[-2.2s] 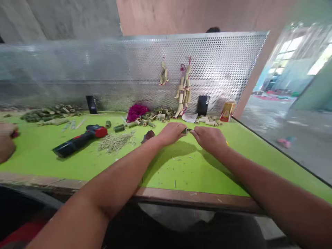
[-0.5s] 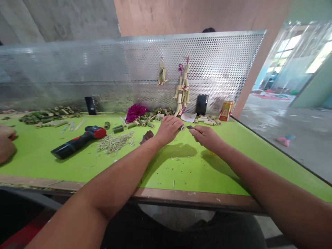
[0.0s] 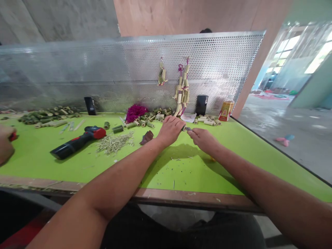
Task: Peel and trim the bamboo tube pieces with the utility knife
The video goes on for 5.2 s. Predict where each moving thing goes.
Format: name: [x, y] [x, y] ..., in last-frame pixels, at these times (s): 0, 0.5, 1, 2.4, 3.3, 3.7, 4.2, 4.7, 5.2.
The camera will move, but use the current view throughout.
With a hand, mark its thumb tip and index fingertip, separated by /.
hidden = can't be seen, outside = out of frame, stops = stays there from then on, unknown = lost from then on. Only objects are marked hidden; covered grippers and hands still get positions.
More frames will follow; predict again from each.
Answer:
yellow and black utility knife: [200, 141] [201, 148] [208, 138] [203, 144] [199, 147] [199, 148] [200, 139] [196, 143] [204, 140]
short green bamboo tube: [182, 127] [182, 127] [178, 128] [185, 144] [191, 144] [191, 144] [191, 136] [186, 140] [184, 142]
brown sandpaper scrap: [147, 137] [147, 137] [147, 137] [147, 137] [147, 139] [190, 117] stops
left hand: [181, 127]/[184, 125] [182, 128]/[184, 126] [181, 126]/[182, 124] [187, 140]/[186, 139] [153, 136]/[152, 134] [183, 108]/[175, 103] [193, 135]/[196, 132] [192, 140]/[193, 139] [183, 139]/[187, 136]
right hand: [189, 131]/[193, 139] [187, 132]/[189, 141] [197, 124]/[200, 131] [190, 142]/[196, 145] [190, 149]/[187, 143] [190, 151]/[187, 143] [189, 141]/[193, 133] [185, 148]/[188, 138] [195, 141]/[199, 143]

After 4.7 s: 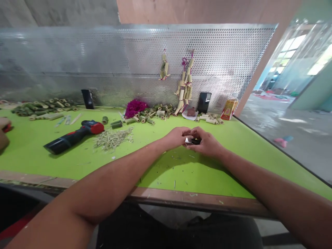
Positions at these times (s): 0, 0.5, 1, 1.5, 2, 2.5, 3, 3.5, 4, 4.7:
yellow and black utility knife: [198, 142] [206, 139] [207, 143] stops
left hand: [194, 138]/[195, 137] [184, 137]/[189, 133] [188, 139]/[192, 134] [188, 137]/[191, 133] [189, 136]/[190, 133] stops
right hand: [187, 146]/[190, 136] [198, 139]/[201, 141] [194, 141]/[197, 144] [193, 141]/[196, 144] [191, 144]/[194, 146] [191, 142]/[194, 145] [191, 140]/[195, 143] [191, 142]/[194, 144] [188, 147]/[193, 149] [189, 143]/[193, 146]

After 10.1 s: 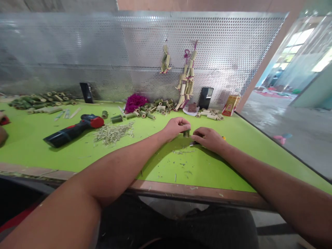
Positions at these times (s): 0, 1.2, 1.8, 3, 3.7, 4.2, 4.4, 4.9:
right hand: [192, 136]/[194, 137] [196, 133]/[195, 134] [203, 128]/[203, 134] [196, 138]/[196, 134] [193, 134]/[196, 137] [192, 135]/[195, 137] [190, 141]/[193, 143] [193, 133]/[197, 137]

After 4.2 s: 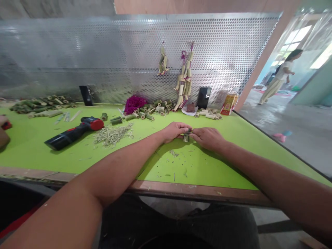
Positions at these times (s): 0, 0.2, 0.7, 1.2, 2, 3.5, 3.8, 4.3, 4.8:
right hand: [191, 134]/[194, 136] [188, 141]/[192, 142] [192, 133]/[195, 136] [189, 139]/[193, 141] [191, 134]/[195, 137] [188, 141]/[193, 143] [191, 134]/[196, 137] [190, 136]/[196, 139] [188, 140]/[194, 142]

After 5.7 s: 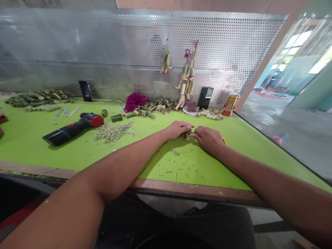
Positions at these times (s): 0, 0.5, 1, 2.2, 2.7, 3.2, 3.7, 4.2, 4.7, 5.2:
right hand: [191, 133]/[196, 137] [189, 138]/[193, 139] [191, 136]/[195, 138] [191, 135]/[196, 137] [191, 134]/[196, 137] [190, 140]/[196, 142] [191, 134]/[196, 137] [190, 138]/[195, 140] [191, 134]/[195, 137] [188, 142]/[194, 143]

